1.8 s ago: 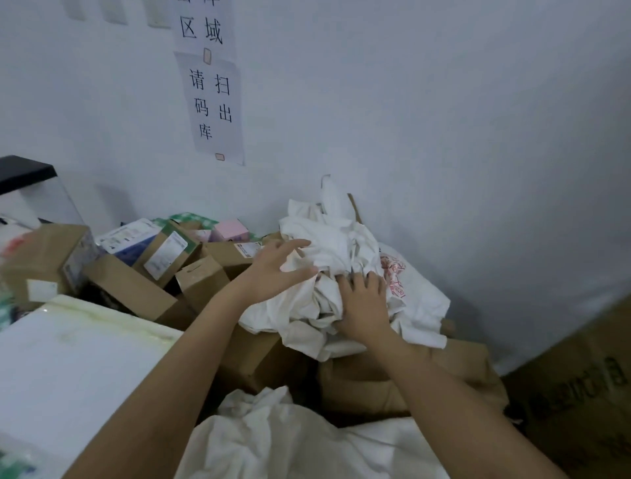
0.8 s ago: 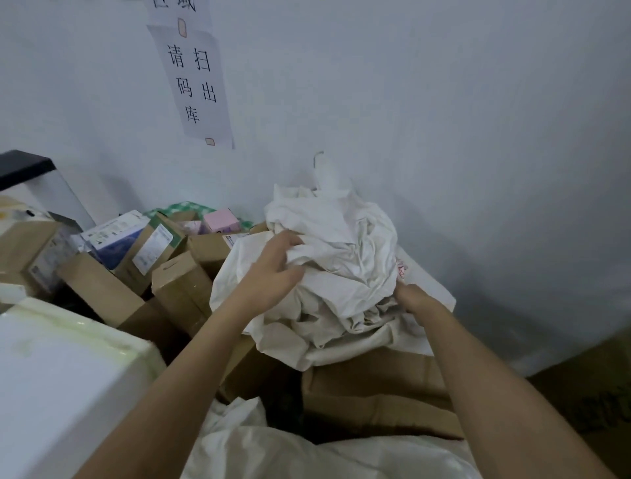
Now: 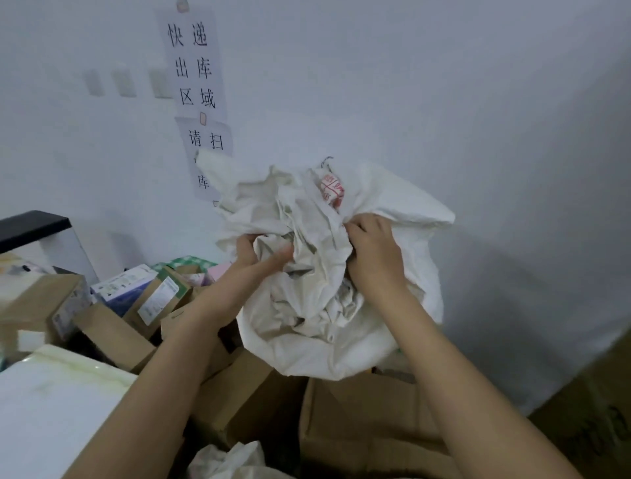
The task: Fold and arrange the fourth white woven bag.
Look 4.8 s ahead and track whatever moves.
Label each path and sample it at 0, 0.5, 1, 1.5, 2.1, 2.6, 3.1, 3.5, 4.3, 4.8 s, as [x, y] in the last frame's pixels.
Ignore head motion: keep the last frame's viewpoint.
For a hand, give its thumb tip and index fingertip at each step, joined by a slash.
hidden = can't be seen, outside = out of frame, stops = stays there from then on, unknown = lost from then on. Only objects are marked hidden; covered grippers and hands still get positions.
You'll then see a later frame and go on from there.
white woven bag with red print: [325, 267] [318, 252] [343, 254] [345, 294] [350, 326] [348, 330] [371, 316] [381, 302] [425, 292] [426, 299]
left hand: [290, 247]/[270, 227] [304, 207]/[289, 217] [267, 226]/[254, 222] [288, 243]/[275, 238] [362, 331]/[334, 291] [316, 327]/[282, 305] [336, 335]/[333, 333] [345, 285]/[353, 301] [397, 281]/[383, 270] [409, 273]/[405, 270]
right hand: [354, 245]/[343, 234] [313, 238]/[307, 244] [334, 222]/[334, 191] [396, 242]/[402, 227] [363, 351]/[395, 301] [357, 383]/[354, 323] [365, 410]/[386, 350] [413, 346]/[409, 333] [460, 309]/[465, 311] [468, 309]/[465, 309]

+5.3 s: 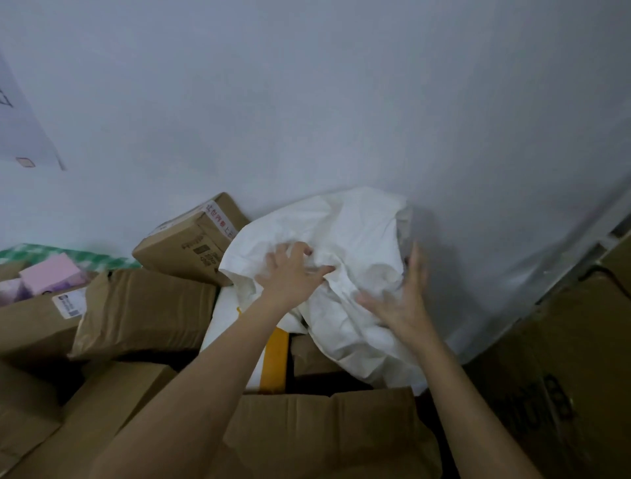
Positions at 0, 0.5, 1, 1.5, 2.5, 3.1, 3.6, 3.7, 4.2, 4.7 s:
white woven bag with red print: [335, 277] [331, 269] [325, 286] [331, 283] [335, 292] [334, 297] [331, 300] [331, 302] [335, 311] [333, 303]
left hand: [333, 265]/[313, 256] [296, 258]/[260, 221] [285, 262]/[240, 237] [301, 268]/[292, 260] [323, 307]/[323, 295] [325, 299]/[325, 284] [338, 327]/[333, 265] [330, 322]/[326, 275] [324, 324]/[323, 288] [312, 312]/[311, 277]
right hand: [349, 295]/[413, 233] [367, 280]/[362, 225] [351, 316]/[352, 258] [357, 286]/[336, 264] [348, 339]/[343, 283] [339, 314]/[348, 277] [332, 344]/[348, 289] [334, 345]/[348, 291] [336, 348]/[342, 296] [348, 341]/[361, 282]

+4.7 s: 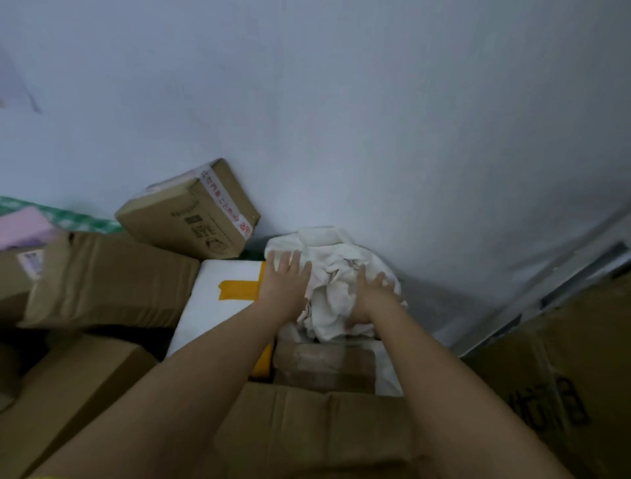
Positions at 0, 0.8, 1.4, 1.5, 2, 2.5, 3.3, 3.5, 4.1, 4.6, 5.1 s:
white woven bag with red print: [330, 283] [331, 363] stops
left hand: [307, 291]/[309, 254] outside/[71, 476] unknown
right hand: [343, 325]/[362, 264] outside/[123, 409] outside outside outside outside outside outside outside outside unknown

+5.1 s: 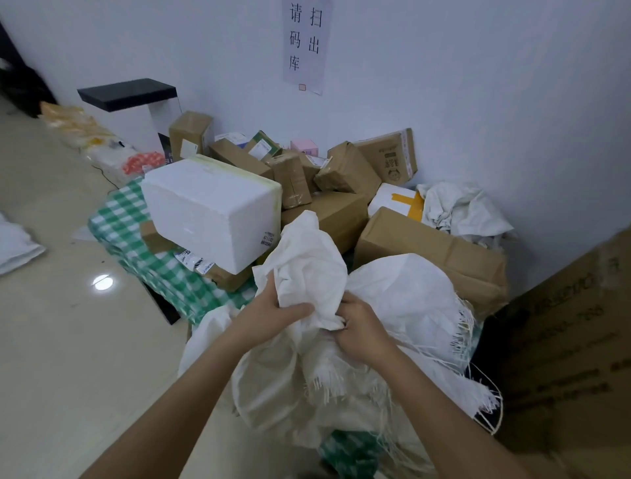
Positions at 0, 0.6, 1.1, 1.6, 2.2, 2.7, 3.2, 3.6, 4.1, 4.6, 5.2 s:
white woven bag with frayed edge: [335, 336] [319, 304] [319, 237] [355, 137] [478, 65] [502, 89] [467, 150] [471, 149] [480, 148] [484, 171] [469, 192]
left hand: [316, 306]/[289, 259] [281, 261]/[276, 233] [286, 191]/[284, 172] [324, 64]/[326, 38] outside [531, 32]/[526, 26] [504, 126]/[510, 113] [507, 141]/[507, 143] [492, 146]/[479, 105] [509, 193]/[508, 140] [485, 201]/[479, 187]
right hand: [323, 321]/[314, 306] [314, 360]/[321, 259] [345, 223]/[364, 184] [397, 111]/[390, 104] [525, 52]/[515, 49] unknown

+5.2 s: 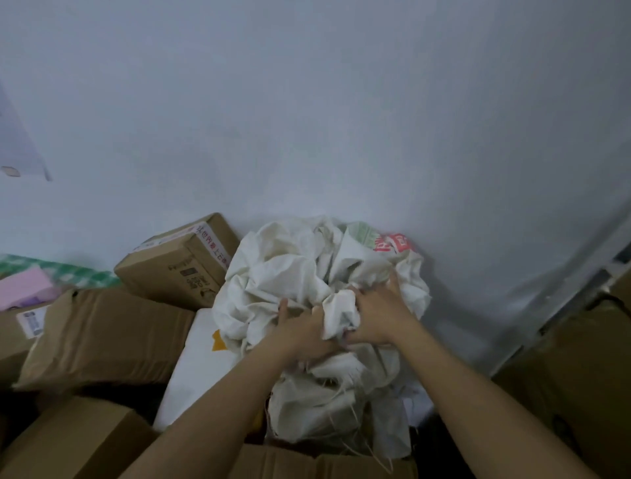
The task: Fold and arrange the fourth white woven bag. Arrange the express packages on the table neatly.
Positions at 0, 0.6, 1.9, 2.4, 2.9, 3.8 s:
white woven bag with frayed edge: [323, 311] [321, 302] [328, 316] [336, 323] [333, 326] [329, 337]
left hand: [349, 334]/[335, 296] [301, 310]/[297, 246] [318, 314]/[300, 255] [328, 342]/[336, 295] [322, 341]/[330, 302] [296, 317]/[281, 283]
right hand: [338, 339]/[343, 297] [341, 322]/[342, 283] [340, 329]/[345, 317] [334, 346]/[349, 274] [332, 355]/[335, 300] [331, 311]/[332, 260]

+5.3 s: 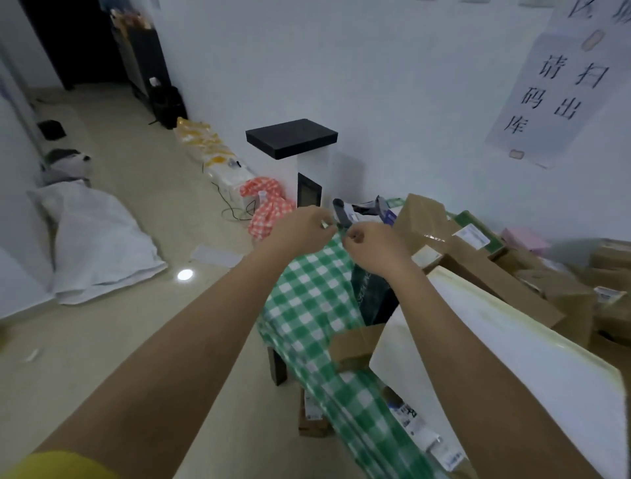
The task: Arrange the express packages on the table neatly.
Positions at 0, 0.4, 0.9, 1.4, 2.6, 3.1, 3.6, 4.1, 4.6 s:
dark gray plastic mailer with label: [363, 211] [363, 211] [363, 211] [359, 207] [400, 194] [398, 187] stops
blue and white box with label: [396, 205] [396, 205] [396, 205] [396, 205] [396, 205] [411, 202] [372, 181] [349, 204] [356, 194]
left hand: [335, 222]/[332, 222] [287, 205]/[288, 201] [281, 188]/[286, 188] [317, 191]/[319, 193] [379, 195]/[383, 196] [382, 196]/[389, 197] [354, 183]/[355, 194] [347, 200]/[343, 203] [350, 192]/[350, 195]
right hand: [345, 235]/[343, 239] [290, 223]/[293, 227] [293, 204]/[293, 208] [342, 211]/[359, 211] [395, 196]/[408, 193] [391, 199]/[429, 200] [352, 195]/[389, 182] [347, 211]/[368, 209] [357, 203]/[371, 201]

